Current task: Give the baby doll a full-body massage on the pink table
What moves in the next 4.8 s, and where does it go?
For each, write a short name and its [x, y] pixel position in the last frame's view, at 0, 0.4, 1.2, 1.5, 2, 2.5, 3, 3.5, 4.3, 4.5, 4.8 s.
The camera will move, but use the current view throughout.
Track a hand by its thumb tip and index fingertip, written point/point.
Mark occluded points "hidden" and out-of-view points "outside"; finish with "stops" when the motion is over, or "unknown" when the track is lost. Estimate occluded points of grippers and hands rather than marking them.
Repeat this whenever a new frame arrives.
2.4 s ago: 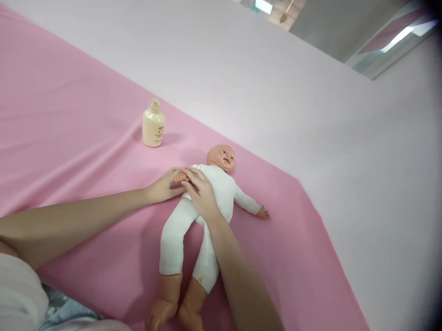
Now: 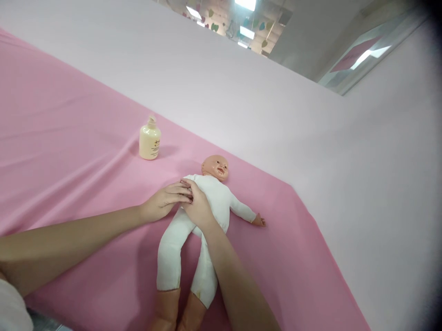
left hand: [180, 199]/[193, 203] [175, 199]/[194, 203] [183, 196]/[189, 176] [186, 196]/[190, 182] [183, 200]/[188, 194] [184, 201]/[187, 196] [183, 201]/[187, 193] [183, 201]/[187, 193] [179, 191]/[180, 183] [180, 194]/[183, 186] [184, 195]/[184, 180]
right hand: [183, 201]/[179, 179] [182, 200]/[183, 177] [184, 190]/[178, 185] [184, 192]/[178, 189] [184, 200]/[181, 197] [183, 201]/[181, 199] [183, 200]/[180, 198] [182, 200]/[179, 200] [183, 198]/[178, 182] [182, 199]/[176, 182] [183, 197]/[174, 183]

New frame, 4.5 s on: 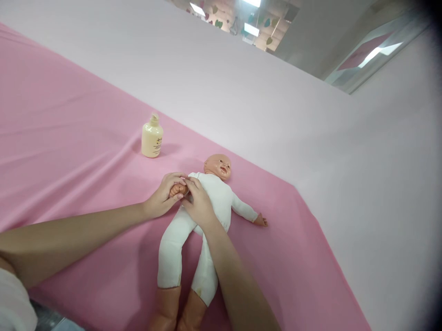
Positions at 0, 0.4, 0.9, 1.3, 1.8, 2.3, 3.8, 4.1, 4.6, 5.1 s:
left hand: [183, 192]/[185, 184] [186, 193]/[186, 178] [186, 192]/[188, 177] [183, 187]/[186, 178] [180, 192]/[190, 183] [185, 201]/[189, 178] [185, 194]/[191, 186] [183, 190]/[189, 187] [163, 168]/[168, 168] [162, 168]/[164, 164]
right hand: [184, 197]/[178, 180] [185, 195]/[176, 181] [184, 193]/[175, 182] [184, 194]/[181, 194] [181, 195]/[185, 192] [185, 199]/[178, 185] [185, 197]/[177, 179] [186, 193]/[186, 174] [184, 194]/[183, 177] [183, 214]/[169, 211]

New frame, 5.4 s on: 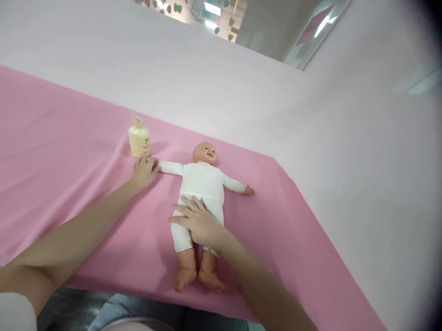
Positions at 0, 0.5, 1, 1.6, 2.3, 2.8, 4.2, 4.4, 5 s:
left hand: [158, 166]/[158, 162] [195, 236]/[211, 223] [204, 260]/[213, 247] [197, 269]/[212, 246] [200, 257]/[210, 263] [198, 256]/[205, 264] [194, 259]/[203, 266] stops
right hand: [194, 225]/[169, 221] [187, 258]/[180, 228] [186, 244]/[190, 213] [180, 270]/[177, 236] [183, 260]/[181, 233] [191, 252]/[190, 230] [188, 268]/[192, 246] [195, 262]/[200, 244] [191, 261]/[201, 246]

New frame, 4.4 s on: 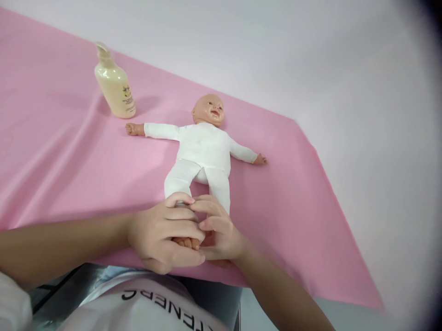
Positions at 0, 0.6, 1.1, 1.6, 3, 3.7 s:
left hand: [189, 251]/[198, 261] [188, 248]/[196, 261] [189, 247]/[195, 260] [186, 248]/[194, 261] [187, 250]/[194, 261] [197, 269]/[201, 257]
right hand: [187, 257]/[195, 233] [184, 252]/[197, 234] [184, 247]/[198, 238] [183, 248]/[182, 234] [182, 242]/[181, 223] [185, 237]/[184, 216]

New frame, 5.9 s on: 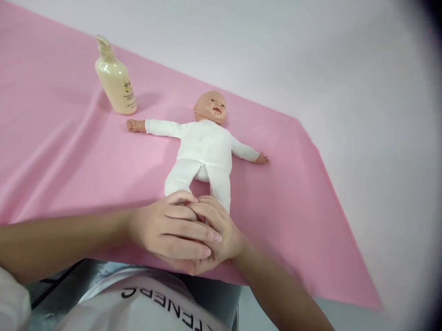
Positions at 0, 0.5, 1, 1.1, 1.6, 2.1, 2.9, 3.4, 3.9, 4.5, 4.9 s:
right hand: [180, 258]/[177, 222] [169, 266]/[178, 227] [170, 266]/[176, 226] [171, 266]/[178, 225] [176, 262]/[180, 224] [181, 256]/[182, 231] [190, 243]/[185, 233] [206, 222]/[200, 224] [223, 180]/[214, 183] [229, 177]/[228, 172] [236, 175]/[235, 173]

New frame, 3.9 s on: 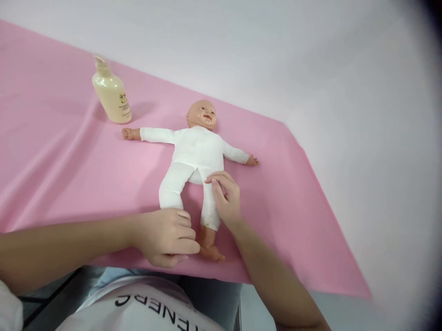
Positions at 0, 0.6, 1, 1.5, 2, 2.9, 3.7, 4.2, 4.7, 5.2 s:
left hand: [185, 252]/[193, 256] [186, 262]/[202, 249] [191, 272]/[220, 237] [187, 234]/[214, 214] [187, 222]/[207, 204] [189, 217]/[204, 206] [188, 219]/[204, 215] [186, 225]/[207, 217] [189, 229]/[210, 220] [190, 235]/[209, 223]
right hand: [214, 180]/[206, 184] [220, 178]/[220, 174] [227, 176]/[226, 174] [240, 206]/[213, 195] unknown

